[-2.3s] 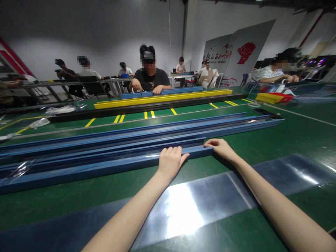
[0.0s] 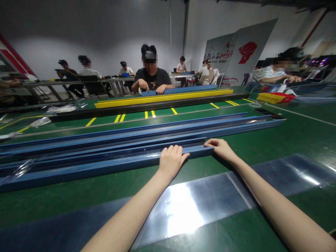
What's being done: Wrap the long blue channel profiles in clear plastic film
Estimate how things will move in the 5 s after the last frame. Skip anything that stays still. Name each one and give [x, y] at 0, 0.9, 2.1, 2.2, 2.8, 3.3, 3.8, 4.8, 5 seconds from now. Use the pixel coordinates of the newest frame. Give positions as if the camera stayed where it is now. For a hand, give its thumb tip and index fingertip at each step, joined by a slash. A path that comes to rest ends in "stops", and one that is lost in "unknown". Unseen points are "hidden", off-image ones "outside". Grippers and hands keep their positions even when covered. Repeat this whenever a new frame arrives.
long blue channel profile: [111, 165] [111, 165] [109, 165] [109, 165] [103, 167] [97, 167] [93, 166] [91, 168] [95, 167]
clear plastic film strip: [150, 155] [150, 155] [149, 156] [149, 156] [135, 156] [128, 156] [125, 155] [121, 155] [122, 155]
left hand: [188, 155]/[180, 154] [188, 154]/[180, 155] [185, 157]/[180, 155] [183, 158]/[180, 155] [166, 160]/[164, 156] [165, 161]/[157, 157] [165, 160]/[157, 156] [164, 160]/[159, 150] [164, 160]/[159, 149]
right hand: [205, 145]/[205, 147] [205, 145]/[205, 147] [190, 154]/[191, 155] [190, 154]/[191, 155] [190, 154]/[191, 155] [190, 153]/[191, 153] [179, 157]/[181, 153] [181, 153]/[187, 154] [188, 152]/[193, 154]

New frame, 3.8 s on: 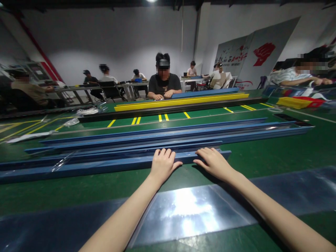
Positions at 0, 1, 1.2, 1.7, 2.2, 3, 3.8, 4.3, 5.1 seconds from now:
long blue channel profile: [118, 163] [116, 164] [119, 164] [123, 164] stops
right hand: [195, 160]/[196, 157] [197, 157]/[202, 158] [204, 156]/[209, 158] [205, 157]/[204, 154] [204, 157]/[202, 151] [205, 156]/[202, 151] [204, 156]/[202, 151] [204, 157]/[202, 151] [198, 158]/[196, 152]

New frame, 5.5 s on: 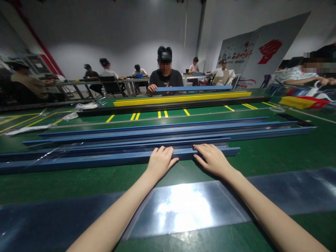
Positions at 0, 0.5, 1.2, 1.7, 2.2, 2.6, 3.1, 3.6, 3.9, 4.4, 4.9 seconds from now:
long blue channel profile: [122, 158] [122, 158] [119, 156] [115, 154] [112, 152] [109, 154] [117, 154] [118, 154] stops
clear plastic film strip: [141, 150] [141, 150] [138, 148] [135, 146] [132, 144] [130, 146] [134, 146] [134, 148] stops
left hand: [177, 159]/[173, 151] [178, 158]/[170, 154] [174, 156]/[172, 152] [165, 151]/[173, 149] [165, 149]/[173, 146] [168, 150]/[174, 148] [176, 151]/[182, 149] [179, 151]/[181, 144] [173, 154]/[171, 146] [171, 153]/[164, 146] [171, 154]/[164, 145]
right hand: [196, 156]/[193, 148] [195, 155]/[193, 149] [196, 152]/[194, 150] [195, 148]/[193, 147] [193, 145]/[190, 142] [195, 146]/[193, 144] [203, 147]/[202, 146] [187, 148]/[188, 149] [188, 149]/[189, 150] [188, 149]/[186, 148] [189, 149]/[186, 147]

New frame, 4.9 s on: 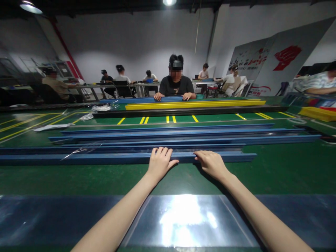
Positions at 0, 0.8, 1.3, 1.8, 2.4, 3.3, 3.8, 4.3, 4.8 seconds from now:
long blue channel profile: [129, 157] [137, 157] stops
left hand: [178, 161]/[172, 151] [179, 162]/[176, 151] [180, 162]/[176, 156] [180, 162]/[174, 157] [180, 162]/[173, 158] [180, 161]/[172, 159] [180, 162]/[172, 159] [180, 162]/[173, 157] [180, 162]/[174, 156]
right hand: [197, 158]/[194, 155] [212, 157]/[208, 156] [201, 158]/[200, 155] [200, 158]/[200, 155] [201, 158]/[200, 154] stops

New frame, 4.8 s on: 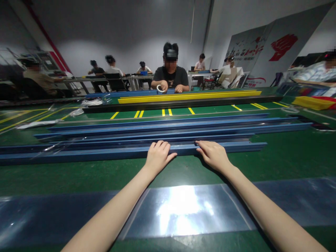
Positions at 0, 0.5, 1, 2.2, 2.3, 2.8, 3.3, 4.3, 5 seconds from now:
long blue channel profile: [134, 151] [134, 151] [134, 152] [134, 152] [134, 152] [133, 152] [132, 152] [131, 151] [141, 151]
right hand: [198, 149]/[195, 143] [198, 149]/[196, 144] [197, 149]/[200, 149] [197, 149]/[201, 150] [197, 149]/[201, 150] [197, 149]/[200, 151] [192, 150]/[188, 149] [191, 150]/[188, 150] [214, 148]/[211, 148]

